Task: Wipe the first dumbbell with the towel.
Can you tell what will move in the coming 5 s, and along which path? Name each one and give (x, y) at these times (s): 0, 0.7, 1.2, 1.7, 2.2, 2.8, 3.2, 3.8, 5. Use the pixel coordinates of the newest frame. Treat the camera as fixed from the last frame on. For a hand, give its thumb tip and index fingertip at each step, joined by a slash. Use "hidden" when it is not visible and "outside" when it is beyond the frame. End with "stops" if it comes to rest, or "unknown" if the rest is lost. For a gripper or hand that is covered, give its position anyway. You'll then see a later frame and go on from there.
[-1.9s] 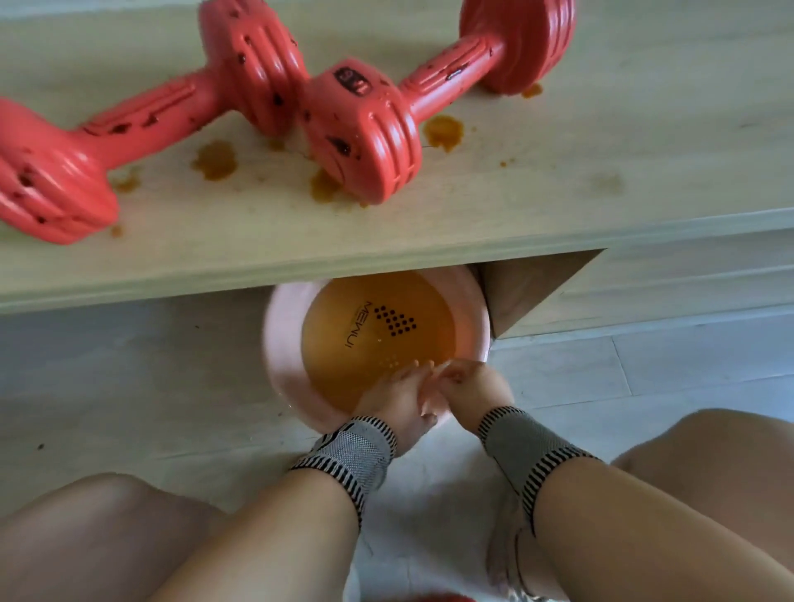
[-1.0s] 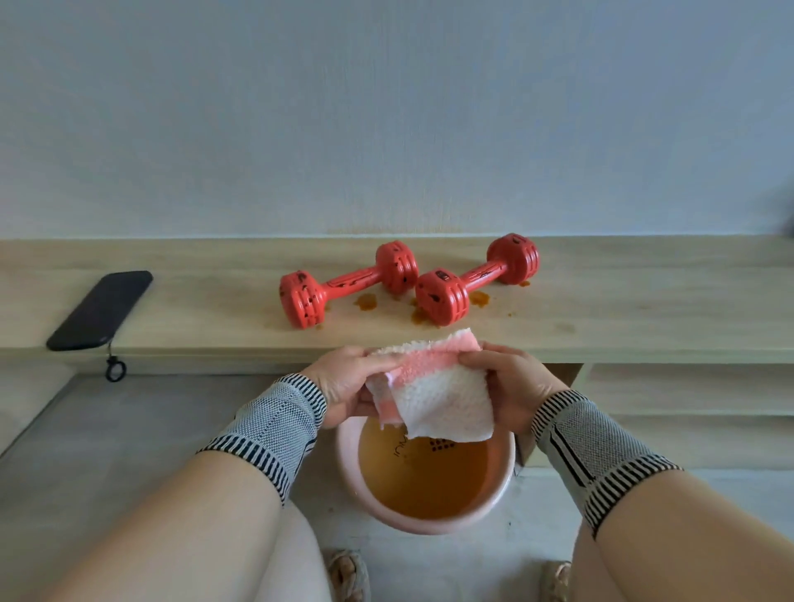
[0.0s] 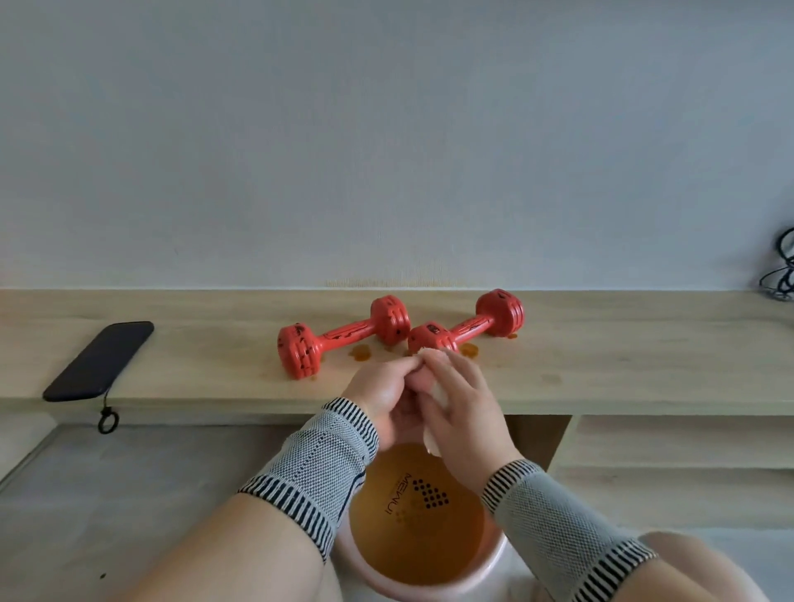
pink and white towel: (428, 403) (507, 325) (478, 319) (463, 327) (451, 328) (456, 330) (458, 328) (468, 331) (461, 330)
red dumbbell: (469, 328) (466, 330) (464, 334) (467, 339) (470, 340) (474, 341) (478, 343) (480, 341) (478, 336)
left hand: (433, 355)/(447, 363) (455, 366)/(407, 320) (450, 367)/(417, 324) (448, 375)/(418, 325) (450, 376)/(414, 318) (448, 379)/(420, 323) (451, 376)/(425, 320) stops
right hand: (421, 396)/(418, 353) (514, 320)/(504, 312) (476, 331)/(466, 316) (471, 340)/(454, 322) (464, 355)/(442, 320) (477, 363)/(452, 320) (480, 357)/(453, 317) (491, 364)/(461, 320) (482, 361)/(456, 320)

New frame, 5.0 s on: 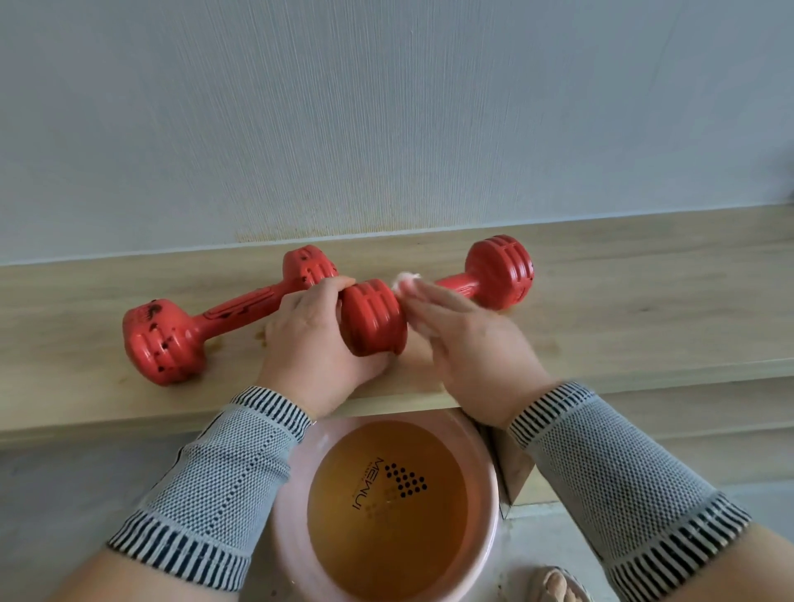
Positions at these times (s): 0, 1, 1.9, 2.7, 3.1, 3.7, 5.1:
pink and white towel: (407, 288) (405, 286) (433, 280) (451, 273) (449, 272) (450, 270) (427, 308)
red dumbbell: (439, 294) (442, 299) (438, 302) (430, 297) (421, 289) (428, 298) (425, 297)
left hand: (400, 358)/(352, 279) (401, 349)/(359, 271) (396, 342)/(357, 290) (381, 317)/(361, 303) (395, 350)/(345, 275) (390, 329)/(353, 282) (395, 357)/(349, 290)
right hand: (442, 333)/(398, 274) (439, 338)/(393, 279) (460, 329)/(417, 271) (472, 320)/(434, 258) (465, 315)/(432, 262) (466, 312)/(441, 249) (431, 319)/(417, 318)

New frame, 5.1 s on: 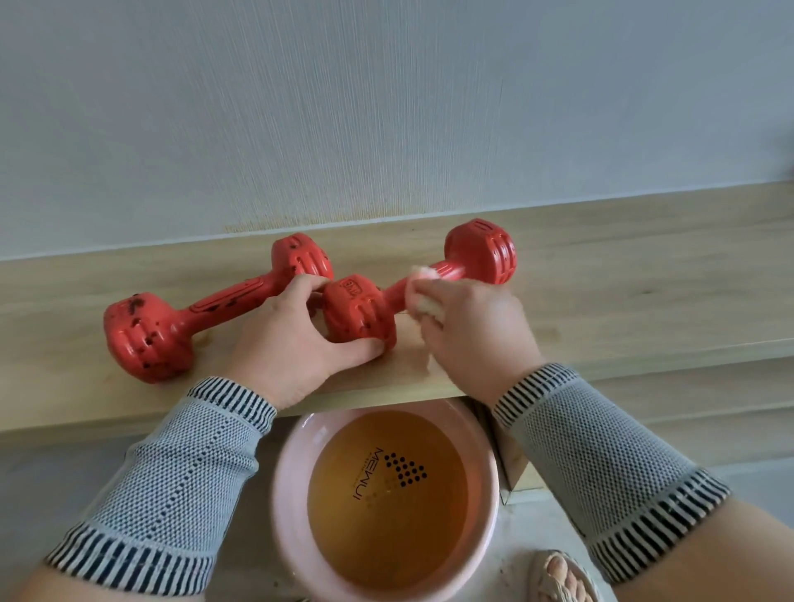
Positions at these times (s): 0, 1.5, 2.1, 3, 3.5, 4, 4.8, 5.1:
pink and white towel: (423, 295) (451, 279) (454, 267) (566, 243) (526, 242) (413, 271) (388, 276) (462, 277)
red dumbbell: (421, 284) (420, 286) (415, 295) (423, 289) (386, 225) (360, 222) (330, 227) (287, 235)
left hand: (390, 347)/(341, 279) (385, 346)/(341, 271) (355, 264)/(341, 217) (423, 263)/(433, 279) (391, 201)/(400, 199) (377, 191)/(380, 201) (353, 199)/(353, 210) (315, 183)/(300, 213)
right hand: (428, 307)/(412, 306) (459, 290)/(441, 281) (452, 283)/(442, 236) (560, 236)/(563, 223) (512, 199)/(507, 217) (399, 257)/(423, 291) (367, 267)/(389, 296) (451, 255)/(456, 270)

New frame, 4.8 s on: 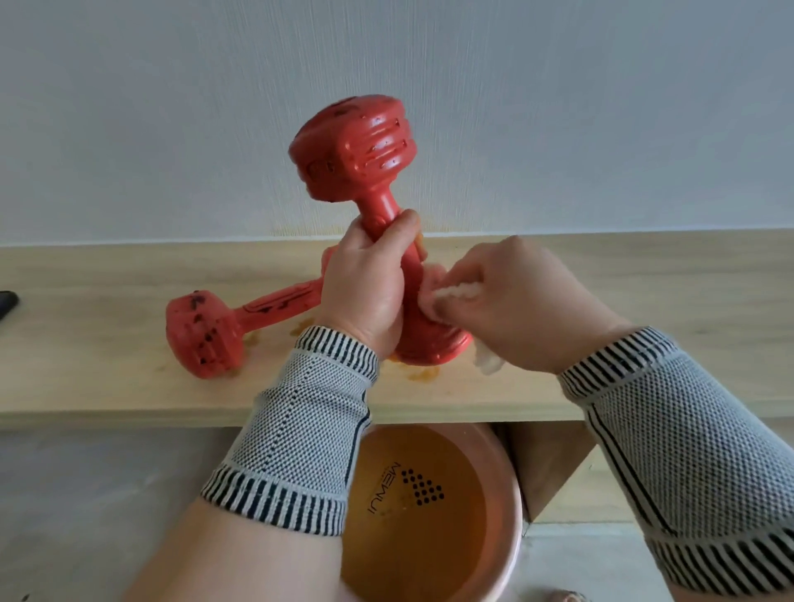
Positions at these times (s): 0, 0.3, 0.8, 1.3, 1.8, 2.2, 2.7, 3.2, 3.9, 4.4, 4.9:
pink and white towel: (449, 295) (519, 302) (492, 347) (432, 287) (507, 325) (497, 338) (464, 280) (438, 289) (477, 343) (429, 301) (469, 305)
red dumbbell: (393, 242) (350, 247) (359, 236) (368, 245) (350, 235) (360, 234) (357, 249) (373, 254) (341, 253) (361, 258) (385, 259)
left hand: (422, 216)/(421, 228) (385, 199)/(370, 227) (377, 183)/(385, 231) (406, 222)/(394, 239) (387, 198)/(376, 216) (350, 163)/(390, 211) (394, 198)/(385, 231) (407, 214)/(394, 240) (367, 200)/(362, 223) (398, 230)/(391, 249) (429, 245)/(407, 246)
right hand: (429, 285)/(448, 315) (509, 278)/(513, 294) (466, 314)/(448, 329) (421, 277)/(418, 297) (488, 287)/(485, 308) (469, 292)/(446, 303) (438, 252)/(441, 273) (429, 284)/(433, 311) (448, 300)/(441, 313) (419, 298)/(406, 300) (432, 297)/(432, 310)

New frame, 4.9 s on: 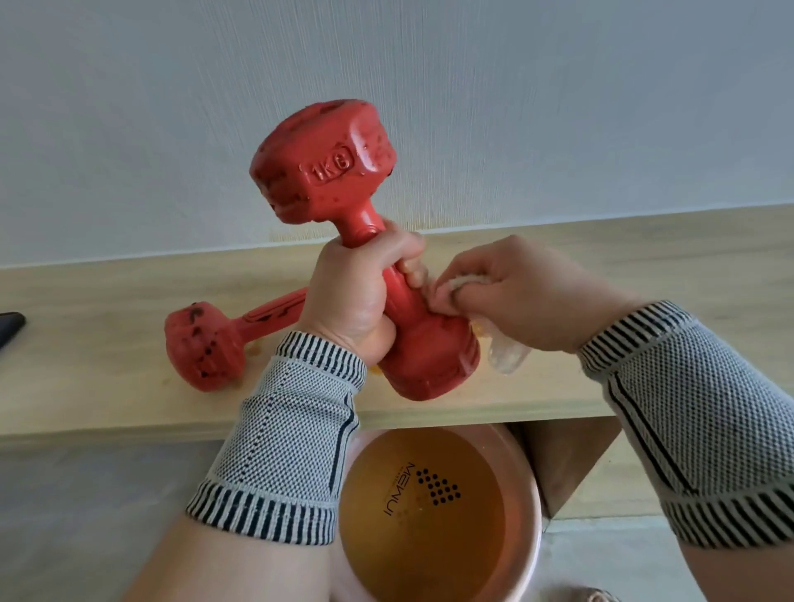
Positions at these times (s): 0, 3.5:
pink and white towel: (471, 304) (433, 230)
red dumbbell: (381, 261) (282, 242)
left hand: (426, 243)/(401, 247) (266, 211)/(288, 220)
right hand: (432, 298)/(433, 311) (409, 230)/(389, 214)

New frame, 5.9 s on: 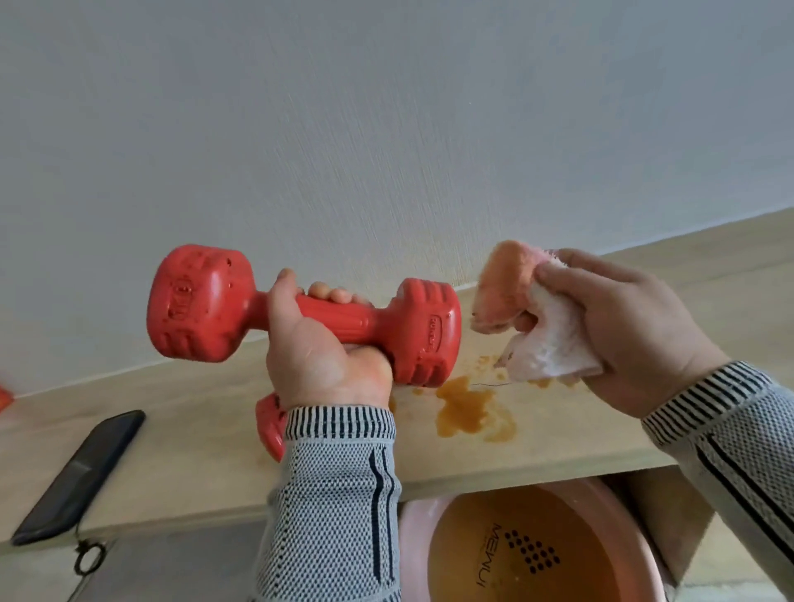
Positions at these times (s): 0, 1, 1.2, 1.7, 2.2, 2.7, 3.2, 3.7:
pink and white towel: (531, 313) (510, 330) (514, 338) (498, 356) (500, 380) (498, 361) (506, 394) (510, 397)
left hand: (304, 265)/(318, 291) (311, 284)/(304, 309) (313, 284)/(309, 308) (314, 284)/(310, 307) (324, 279)/(320, 303) (318, 281)/(316, 306) (328, 279)/(331, 308) (341, 273)/(341, 302)
right hand: (534, 267)/(512, 276) (491, 317)/(492, 278) (499, 327)/(490, 306) (479, 318)/(477, 333) (473, 306)/(456, 335) (488, 293)/(477, 329) (463, 340)/(480, 363) (464, 333)/(473, 367)

